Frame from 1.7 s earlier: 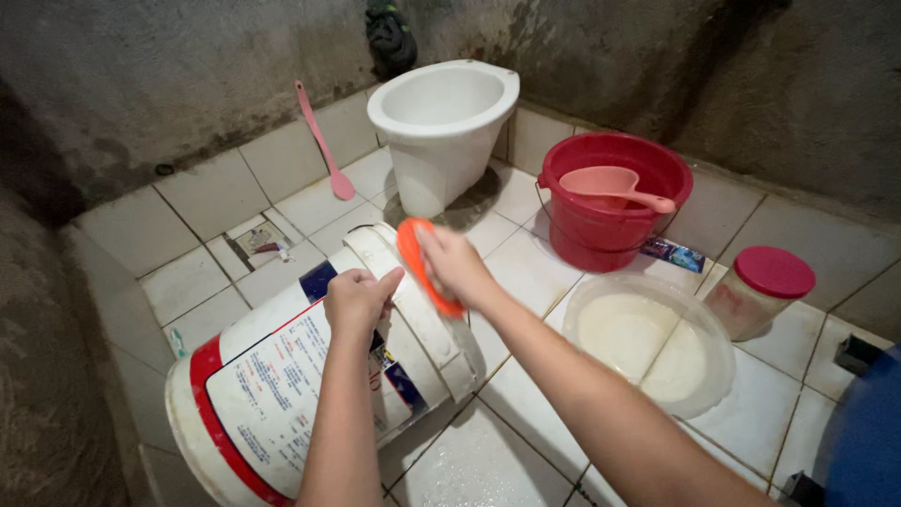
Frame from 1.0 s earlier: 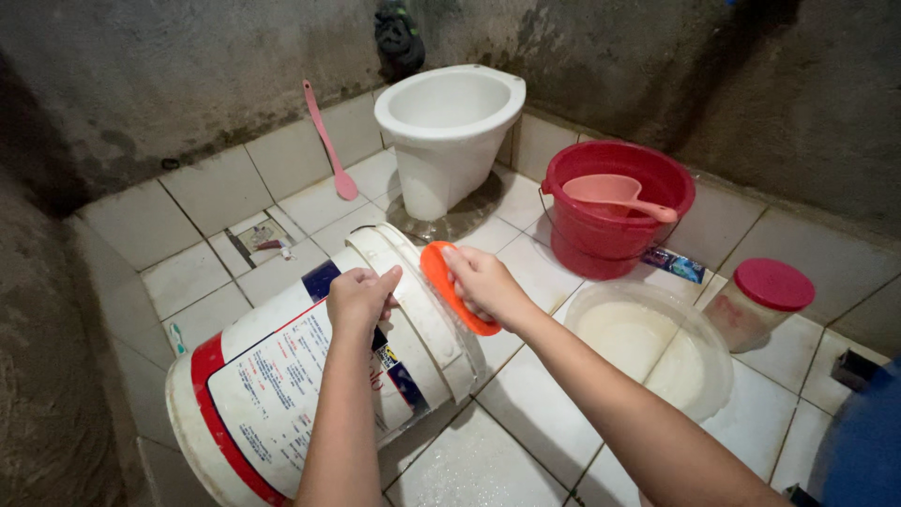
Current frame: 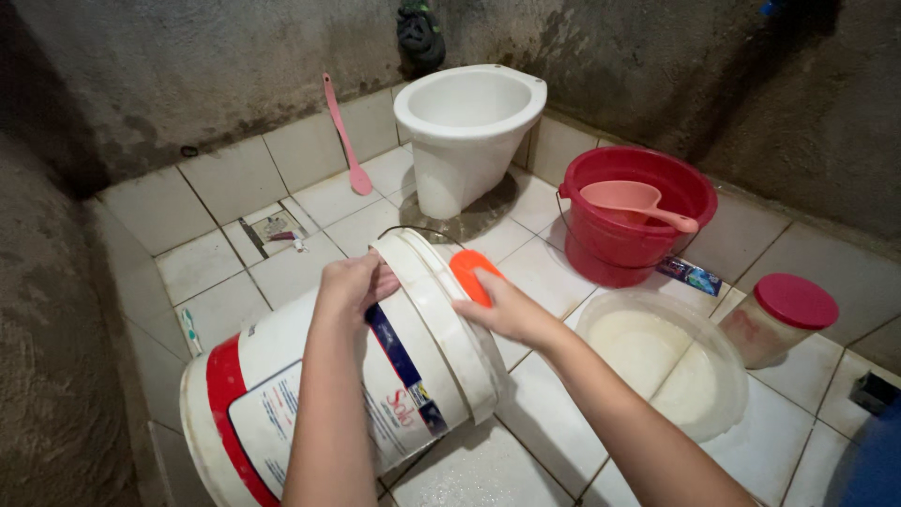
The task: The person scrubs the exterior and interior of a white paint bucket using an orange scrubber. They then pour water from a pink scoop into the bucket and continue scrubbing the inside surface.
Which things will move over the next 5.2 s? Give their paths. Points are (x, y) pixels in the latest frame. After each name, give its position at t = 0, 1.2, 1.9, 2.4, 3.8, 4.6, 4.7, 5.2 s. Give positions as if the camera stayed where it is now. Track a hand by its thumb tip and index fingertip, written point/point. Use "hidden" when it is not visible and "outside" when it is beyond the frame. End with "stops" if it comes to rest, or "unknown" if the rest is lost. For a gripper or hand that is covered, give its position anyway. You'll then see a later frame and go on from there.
white paint bucket: (338, 369) (321, 360) stops
orange scrub brush: (479, 282) (437, 273) (424, 245) (446, 266) (427, 283) (416, 262) (406, 273) (422, 250)
left hand: (377, 250)/(388, 261) (396, 267)/(384, 264) (410, 277)/(400, 283) (412, 276)/(402, 287) (355, 250)/(401, 281) (357, 251)/(396, 281) (354, 249)/(398, 278) (363, 250)/(402, 282)
right hand: (454, 306)/(465, 277) (420, 244)/(427, 270) (403, 202)/(414, 229) (426, 233)/(434, 264) (413, 246)/(418, 268) (401, 224)/(401, 246) (390, 235)/(392, 252) (410, 209)/(408, 234)

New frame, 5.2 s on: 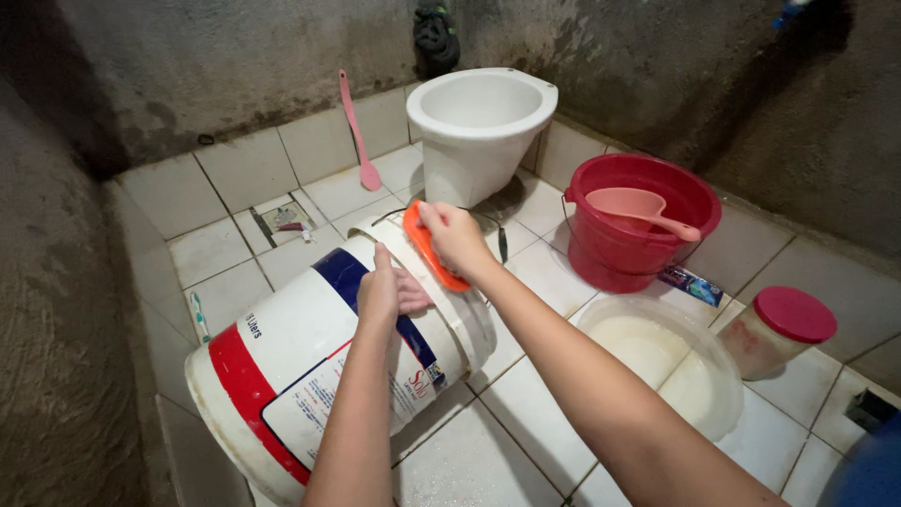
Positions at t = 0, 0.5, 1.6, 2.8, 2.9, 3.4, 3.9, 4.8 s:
white paint bucket: (336, 353) (339, 359) (353, 354) (320, 359) (315, 350) stops
orange scrub brush: (435, 246) (471, 282) (450, 213) (446, 260) (439, 258) (412, 253) (423, 295) (410, 244)
left hand: (377, 244)/(413, 277) (404, 250)/(401, 278) (425, 252)/(413, 274) (364, 245)/(346, 243) (357, 249)/(348, 249) (370, 252)/(367, 257) (382, 248)/(366, 258) (374, 254)/(368, 258)
right hand: (425, 206)/(422, 230) (468, 244)/(459, 267) (424, 222)/(440, 198) (422, 260)/(425, 249) (414, 257)/(417, 250) (401, 214)/(390, 228) (417, 259)/(409, 278) (403, 196)/(404, 219)

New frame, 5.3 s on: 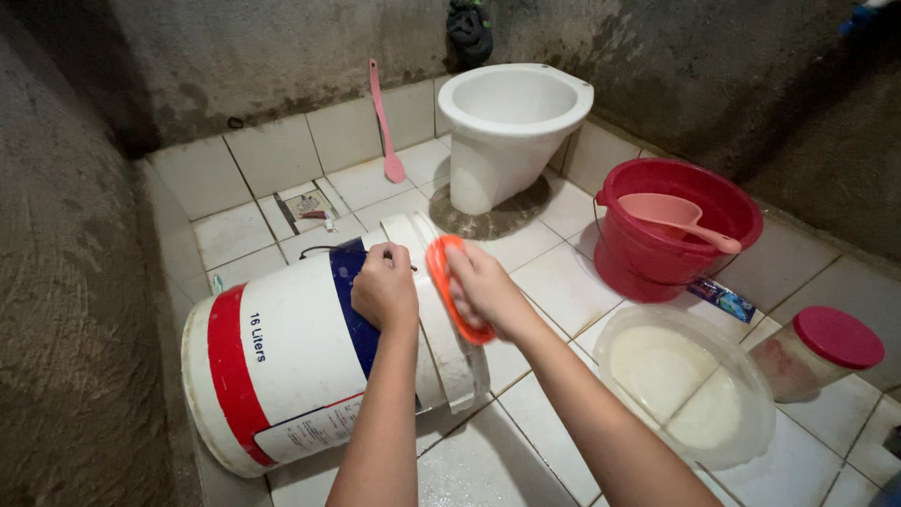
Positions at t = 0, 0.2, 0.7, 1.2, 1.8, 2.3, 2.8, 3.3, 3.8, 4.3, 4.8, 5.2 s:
orange scrub brush: (459, 289) (460, 295) (431, 223) (466, 292) (435, 221) (438, 236) (448, 245) (434, 226) (445, 256) (432, 236) (415, 219) (445, 252)
left hand: (393, 246)/(394, 250) (394, 243)/(392, 250) (403, 245)/(396, 249) (404, 246)/(399, 251) (398, 247)/(396, 247) (403, 250)/(398, 248) (404, 250)/(402, 251) (403, 249)/(398, 247) (399, 247)/(399, 250) (393, 249)/(398, 251) (376, 256)/(381, 247) (379, 252)/(384, 247)
right hand: (452, 249)/(455, 272) (451, 261)/(451, 278) (416, 185)/(417, 195) (455, 263)/(451, 280) (419, 195)/(430, 195) (423, 205)/(421, 211) (435, 211)/(428, 220) (426, 187)/(423, 201) (429, 240)/(435, 220) (409, 216)/(414, 214) (393, 198)/(401, 190) (423, 229)/(426, 230)

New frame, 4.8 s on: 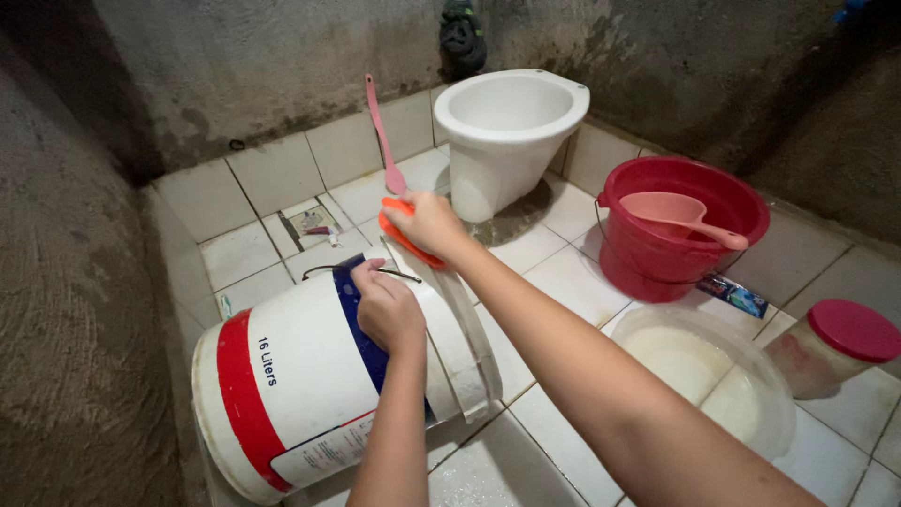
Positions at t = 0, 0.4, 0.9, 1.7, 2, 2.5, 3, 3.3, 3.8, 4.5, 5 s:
white paint bucket: (342, 365) (339, 359) (336, 357) (336, 357) (338, 359) (347, 358) (381, 334) (384, 337) (382, 335) (380, 337) (379, 343)
orange scrub brush: (411, 232) (442, 265) (462, 323) (428, 239) (435, 251) (470, 286) (498, 306) (479, 234) (490, 282) (482, 252) (465, 209)
left hand: (373, 272)/(377, 262) (375, 267)/(381, 262) (388, 263)/(391, 264) (395, 271)/(397, 272) (378, 256)/(370, 264) (429, 262)/(424, 260) (467, 285)/(446, 292) (467, 289)/(445, 300) (462, 285)/(449, 282) (462, 279)/(450, 273) (462, 279)/(451, 275)
right hand: (387, 212)/(395, 203) (418, 243)/(422, 243) (456, 306)/(461, 291) (415, 202)/(425, 201) (423, 212)/(434, 215) (468, 253)/(474, 246) (495, 285)/(503, 270) (473, 195)/(480, 193) (485, 251)/(488, 244) (474, 219)/(474, 223) (462, 175)/(471, 171)

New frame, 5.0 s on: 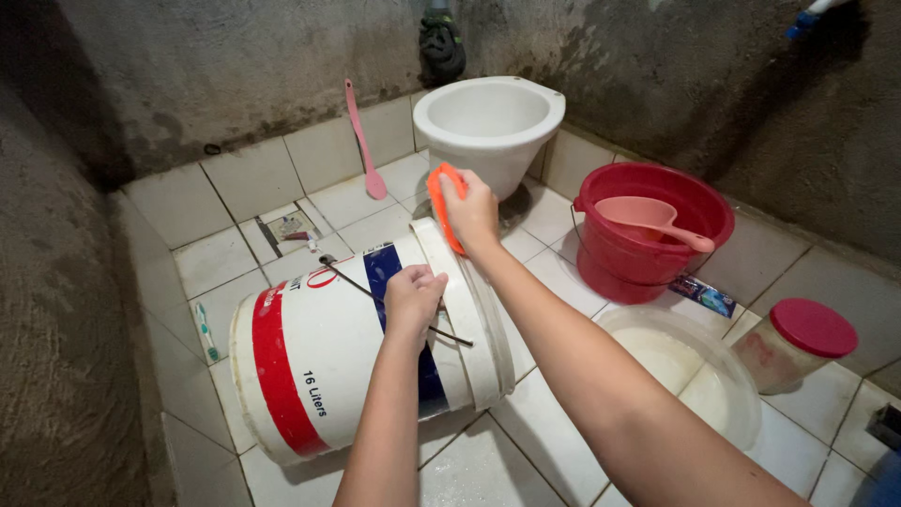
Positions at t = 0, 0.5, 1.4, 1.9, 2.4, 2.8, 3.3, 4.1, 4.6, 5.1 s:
white paint bucket: (366, 341) (367, 341) (369, 343) (367, 344) (370, 345) (366, 349) (371, 346) (364, 338) (352, 353) (342, 365)
orange scrub brush: (448, 208) (474, 274) (448, 232) (471, 292) (447, 229) (463, 297) (471, 321) (489, 278) (482, 306) (471, 310)
left hand: (446, 277)/(436, 273) (447, 280)/(443, 278) (395, 258)/(435, 274) (382, 257)/(434, 272) (382, 258)/(437, 278) (408, 261)/(434, 278) (428, 236)/(432, 248) (436, 264)/(442, 268) (431, 250)/(383, 248) (424, 267)/(395, 265)
right hand: (444, 175)/(453, 171) (459, 250)/(463, 236) (422, 208)/(432, 205) (448, 280)/(450, 274) (420, 203)/(429, 205) (450, 273)/(455, 264) (463, 306)/(468, 290) (482, 250)/(476, 250) (473, 280)/(468, 281) (463, 283)/(461, 281)

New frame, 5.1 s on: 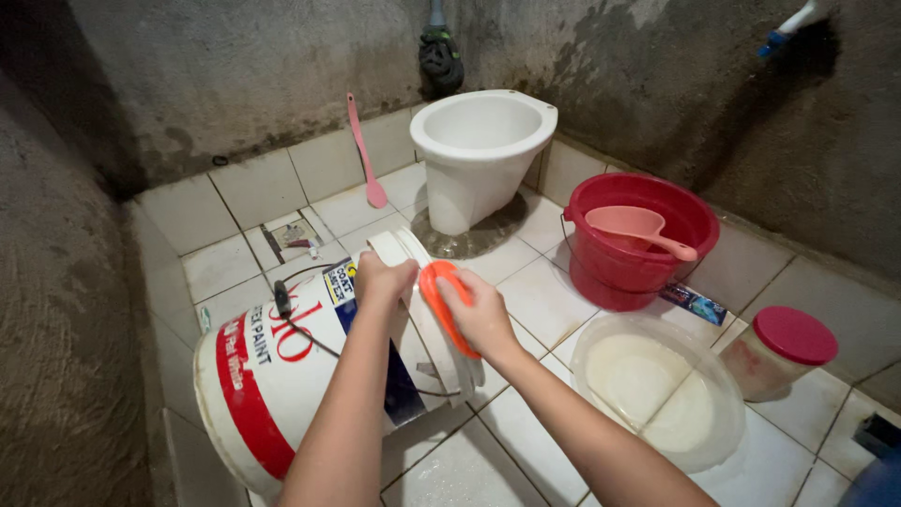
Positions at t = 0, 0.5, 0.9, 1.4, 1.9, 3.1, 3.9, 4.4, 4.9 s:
orange scrub brush: (450, 307) (419, 234) (442, 271) (416, 237) (431, 261) (420, 233) (426, 232) (433, 257) (425, 240)
left hand: (413, 268)/(386, 267) (406, 261)/(401, 265) (409, 266)/(408, 278) (409, 271)/(404, 283) (408, 276)/(402, 294) stops
right hand: (443, 282)/(443, 280) (406, 202)/(413, 203) (436, 243)/(440, 239) (405, 205)/(406, 208) (426, 228)/(428, 228) (411, 201)/(418, 207) (417, 199)/(416, 202) (418, 231)/(417, 237) (415, 212)/(412, 217)

